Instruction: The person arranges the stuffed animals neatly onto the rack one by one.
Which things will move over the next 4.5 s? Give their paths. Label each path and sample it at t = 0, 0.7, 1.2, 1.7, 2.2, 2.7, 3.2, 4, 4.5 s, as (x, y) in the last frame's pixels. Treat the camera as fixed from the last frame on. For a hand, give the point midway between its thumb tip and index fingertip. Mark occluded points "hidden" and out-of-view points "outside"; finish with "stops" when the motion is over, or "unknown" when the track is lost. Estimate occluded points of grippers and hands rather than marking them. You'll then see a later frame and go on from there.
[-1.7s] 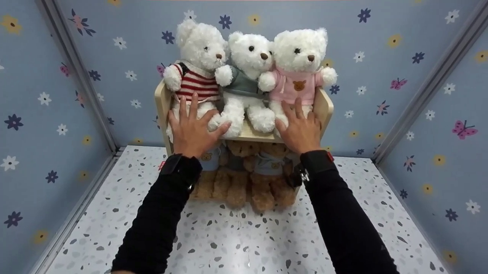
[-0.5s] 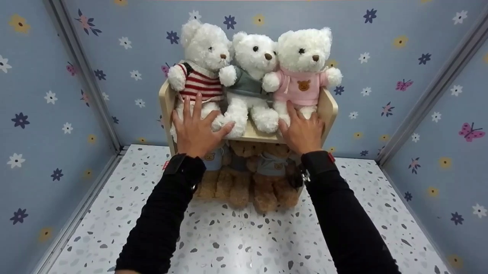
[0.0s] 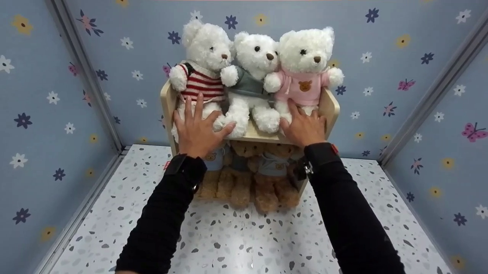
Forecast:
right hand: (280, 105) (280, 105) (280, 105) (280, 104) (280, 105) (282, 116) (285, 133) (312, 187) (333, 202)

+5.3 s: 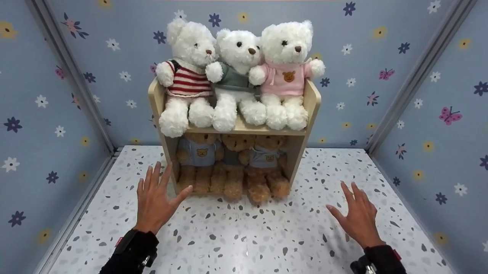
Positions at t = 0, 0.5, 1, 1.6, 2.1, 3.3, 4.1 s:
left hand: (175, 173) (159, 179) (151, 177) (154, 179) (156, 179) (172, 182) (173, 182)
right hand: (330, 191) (324, 191) (319, 190) (316, 192) (314, 191) (296, 190) (288, 190)

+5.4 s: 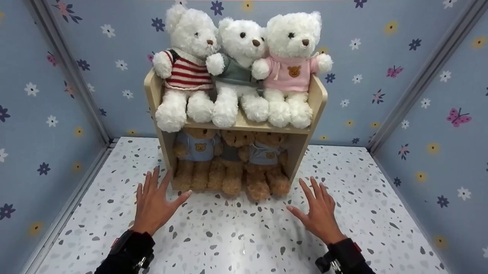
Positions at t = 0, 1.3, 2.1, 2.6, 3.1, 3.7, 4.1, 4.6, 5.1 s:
left hand: (175, 178) (197, 167) (199, 176) unknown
right hand: (289, 190) (266, 178) (239, 167) (240, 162) (240, 169) (244, 172) (253, 181) stops

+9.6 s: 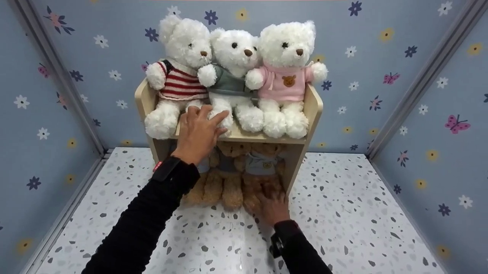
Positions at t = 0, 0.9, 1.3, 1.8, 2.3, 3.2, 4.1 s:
left hand: (223, 117) (217, 108) (229, 115) (280, 137) (273, 133) (275, 135) unknown

